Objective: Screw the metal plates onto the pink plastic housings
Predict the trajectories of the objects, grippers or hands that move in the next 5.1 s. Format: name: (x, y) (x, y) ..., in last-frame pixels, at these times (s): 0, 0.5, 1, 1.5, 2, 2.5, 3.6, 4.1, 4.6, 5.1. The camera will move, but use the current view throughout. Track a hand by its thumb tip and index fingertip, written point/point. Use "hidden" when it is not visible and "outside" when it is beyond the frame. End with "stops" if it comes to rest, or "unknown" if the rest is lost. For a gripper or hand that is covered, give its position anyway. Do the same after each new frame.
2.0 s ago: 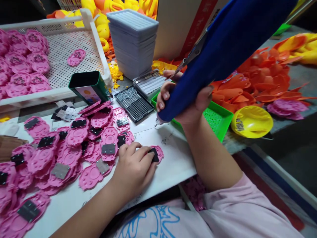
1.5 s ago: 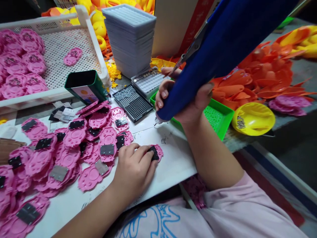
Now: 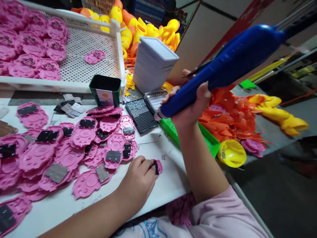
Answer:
blue electric screwdriver: (220, 71) (179, 69) (176, 68) (199, 71) (231, 147) (226, 147) (226, 159) (238, 133) (184, 74) (183, 73)
pink housing with dark metal plate: (156, 167) (156, 168) (156, 168) (156, 168) (156, 167) (156, 167) (156, 167) (155, 168) (152, 184) (152, 188)
left hand: (155, 173)/(157, 173) (153, 175)/(155, 177) (153, 175)/(155, 178) (154, 172)/(156, 175) (155, 172)/(157, 175) (155, 172)/(156, 175) (155, 173)/(156, 176) (155, 175)/(154, 177) (150, 179)/(152, 179) (151, 181)/(152, 180)
right hand: (205, 81)/(187, 75) (170, 74)/(158, 73) (165, 76)/(156, 75) (195, 75)/(173, 73) (247, 163)/(203, 129) (243, 164)/(201, 131) (240, 183)/(198, 140) (235, 152)/(193, 128) (179, 73)/(166, 74) unknown

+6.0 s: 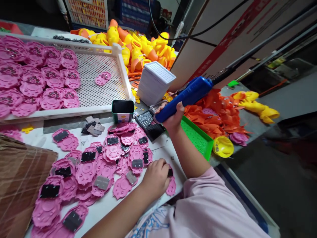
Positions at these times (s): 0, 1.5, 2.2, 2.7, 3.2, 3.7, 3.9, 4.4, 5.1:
blue electric screwdriver: (184, 99) (242, 152) (242, 154) (241, 154) (244, 164) (239, 150) (230, 120) (183, 97) (182, 98)
left hand: (169, 178)/(169, 170) (169, 168)/(169, 172) (170, 174)/(169, 169) (171, 174)/(170, 170) (171, 175)/(169, 169) (171, 176)/(167, 171) stops
right hand: (181, 102)/(168, 100) (236, 163)/(207, 151) (235, 164)/(208, 150) (232, 165)/(205, 153) (227, 175)/(205, 154) (234, 161)/(209, 149) (223, 129)/(200, 125) (177, 102)/(165, 103) (176, 103)/(165, 98)

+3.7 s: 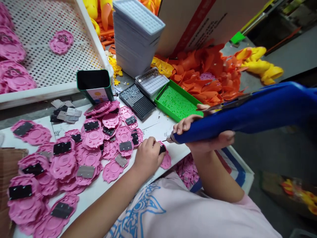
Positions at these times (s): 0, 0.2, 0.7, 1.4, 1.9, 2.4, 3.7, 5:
blue electric screwdriver: (244, 116) (240, 71) (170, 49) (169, 53) (168, 53) (172, 51) (249, 122) (243, 139)
right hand: (235, 131)/(203, 120) (226, 88)/(193, 90) (161, 60)/(146, 68) (159, 62)/(146, 59) (158, 62)/(148, 63) (164, 60)/(149, 57) (237, 140)/(205, 120) (229, 157)/(206, 132)

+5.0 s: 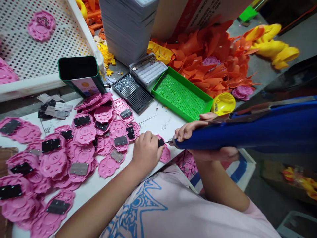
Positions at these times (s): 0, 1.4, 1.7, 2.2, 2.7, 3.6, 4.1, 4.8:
blue electric screwdriver: (250, 130) (220, 27) (162, 21) (153, 29) (155, 24) (244, 100) (240, 102) (242, 102)
pink housing with dark metal plate: (163, 149) (161, 148) (160, 144) (162, 139) stops
left hand: (162, 147)/(156, 142) (169, 160)/(162, 137) (162, 156)/(163, 138) (160, 156)/(165, 139) (163, 151)/(159, 136) (161, 149)/(158, 133) stops
right hand: (232, 152)/(205, 124) (203, 46)/(177, 56) (144, 33)/(140, 45) (140, 38)/(133, 43) (142, 37)/(131, 46) (238, 116)/(197, 109) (237, 118)/(195, 115) (241, 116)/(197, 107)

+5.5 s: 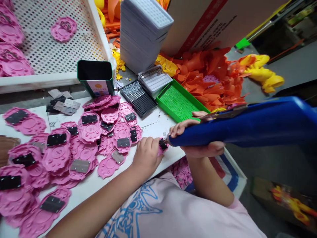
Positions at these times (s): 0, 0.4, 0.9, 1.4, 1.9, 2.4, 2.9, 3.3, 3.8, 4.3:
blue electric screwdriver: (240, 126) (239, 121) (259, 137) (260, 158) (245, 148) (243, 144) (249, 159) (240, 149) (228, 132) (225, 128)
pink housing with dark metal plate: (161, 146) (161, 147) (162, 149) (116, 169) (106, 134) (108, 132) stops
pink plastic housing: (63, 28) (63, 28) (63, 28) (63, 28) (63, 28) (63, 28) (63, 28) (63, 28) (63, 28) (57, 27)
left hand: (161, 153)/(159, 140) (161, 152)/(160, 141) (163, 159)/(161, 146) (123, 178)/(113, 169) (114, 138)/(98, 128) (120, 143)/(104, 131) (87, 180)/(81, 174) (80, 177)/(79, 171) (61, 60)/(52, 53) (61, 42)/(52, 36)
right hand: (225, 144)/(195, 123) (220, 142)/(188, 123) (260, 154)/(217, 129) (262, 172)/(221, 144) (247, 161)/(214, 143) (244, 156)/(212, 130) (243, 175)/(214, 147) (236, 164)/(209, 137) (221, 140)/(205, 129) (206, 134)/(204, 118)

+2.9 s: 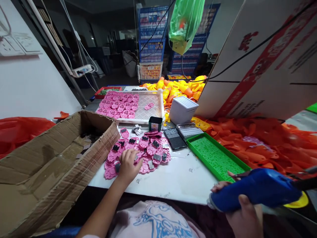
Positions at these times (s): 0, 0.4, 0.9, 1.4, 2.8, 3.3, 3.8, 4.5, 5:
blue electric screwdriver: (254, 191) (246, 182) (247, 174) (240, 167) (254, 183) (252, 175) (257, 173) (267, 179) (268, 179)
pink plastic housing: (149, 106) (149, 106) (149, 106) (150, 104) (184, 175) stops
small grey metal plate: hidden hidden hidden hidden hidden hidden (143, 122) (177, 147) (184, 163)
left hand: (140, 158)/(139, 153) (141, 151)/(141, 149) (148, 114)/(147, 111) (150, 108)/(147, 106) (177, 167)/(171, 164) (142, 132)/(144, 129) (146, 122)/(141, 124) (179, 151)/(178, 145) (182, 162)/(192, 164)
right hand: (236, 191)/(229, 180) (231, 182)/(226, 171) (234, 175)/(228, 168) (218, 164)/(225, 158) (238, 183)/(230, 181) (238, 174)/(232, 171) (240, 173)/(230, 170) (249, 180)/(237, 170) (249, 180)/(237, 171)

